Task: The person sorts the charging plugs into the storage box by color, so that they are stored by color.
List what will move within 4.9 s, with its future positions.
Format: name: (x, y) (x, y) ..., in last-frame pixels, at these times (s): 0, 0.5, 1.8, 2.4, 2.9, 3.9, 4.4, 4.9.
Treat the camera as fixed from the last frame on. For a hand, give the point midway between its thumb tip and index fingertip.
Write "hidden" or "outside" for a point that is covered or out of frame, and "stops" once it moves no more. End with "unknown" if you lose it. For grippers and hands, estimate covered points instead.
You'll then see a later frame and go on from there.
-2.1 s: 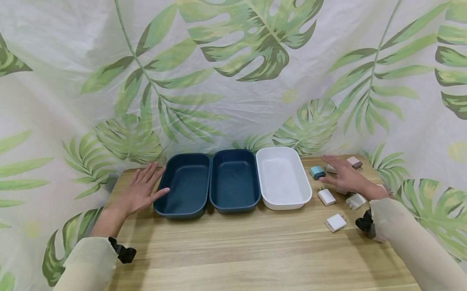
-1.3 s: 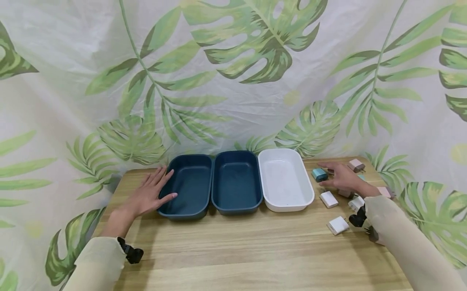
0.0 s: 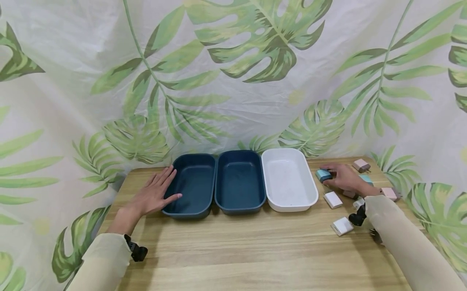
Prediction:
teal charging plug: (324, 175) (325, 176) (322, 163) (305, 162) (290, 163) (254, 169) (238, 174) (226, 179)
right hand: (312, 175) (313, 176) (309, 165) (293, 164) (278, 164) (243, 170) (226, 177) (214, 180)

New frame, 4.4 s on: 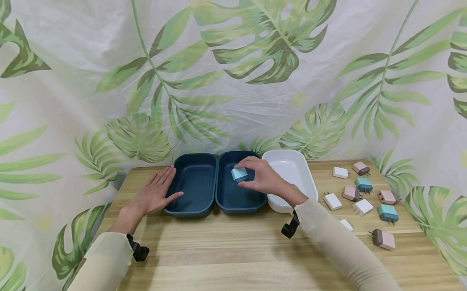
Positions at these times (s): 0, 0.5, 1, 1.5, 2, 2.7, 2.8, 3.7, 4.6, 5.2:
teal charging plug: (239, 174) (227, 179) (218, 178) (213, 173) (209, 171) (206, 170) (206, 170) (208, 178) stops
right hand: (228, 176) (215, 179) (206, 178) (201, 173) (197, 171) (194, 170) (194, 170) (196, 170) (202, 173) (213, 175)

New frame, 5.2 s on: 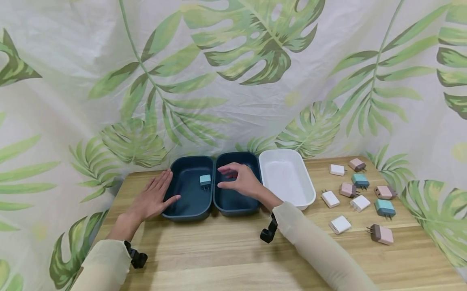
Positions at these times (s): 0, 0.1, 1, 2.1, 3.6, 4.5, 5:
right hand: (210, 177) (212, 177) (230, 180) (259, 179) (294, 175) (317, 175) (331, 176)

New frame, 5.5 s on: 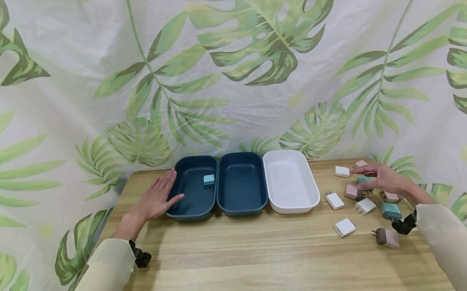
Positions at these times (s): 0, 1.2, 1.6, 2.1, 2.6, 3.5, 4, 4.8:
teal charging plug: (364, 182) (364, 182) (364, 182) (365, 182) (366, 182) (364, 179) (356, 176) (342, 174)
right hand: (343, 179) (350, 182) (350, 182) (351, 182) (351, 182) (347, 178) (340, 176) (326, 174)

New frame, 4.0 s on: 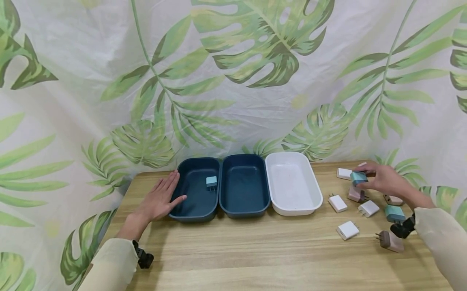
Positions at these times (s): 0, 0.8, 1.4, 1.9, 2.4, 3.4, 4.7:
teal charging plug: (358, 178) (344, 175) (335, 175) (328, 175) (319, 176) (300, 179) (264, 181)
right hand: (343, 178) (329, 176) (320, 175) (313, 176) (305, 177) (287, 180) (252, 183)

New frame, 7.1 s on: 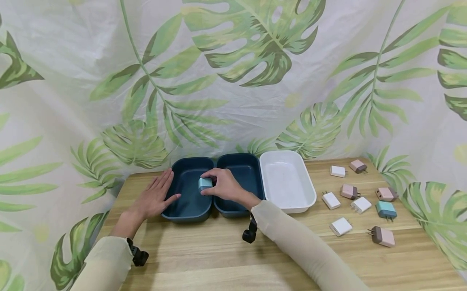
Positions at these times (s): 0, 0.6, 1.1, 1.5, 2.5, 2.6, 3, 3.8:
teal charging plug: (205, 184) (204, 186) (203, 196) stops
right hand: (193, 184) (192, 186) (194, 186) (194, 186) (202, 193) (204, 194) (210, 196) (227, 198)

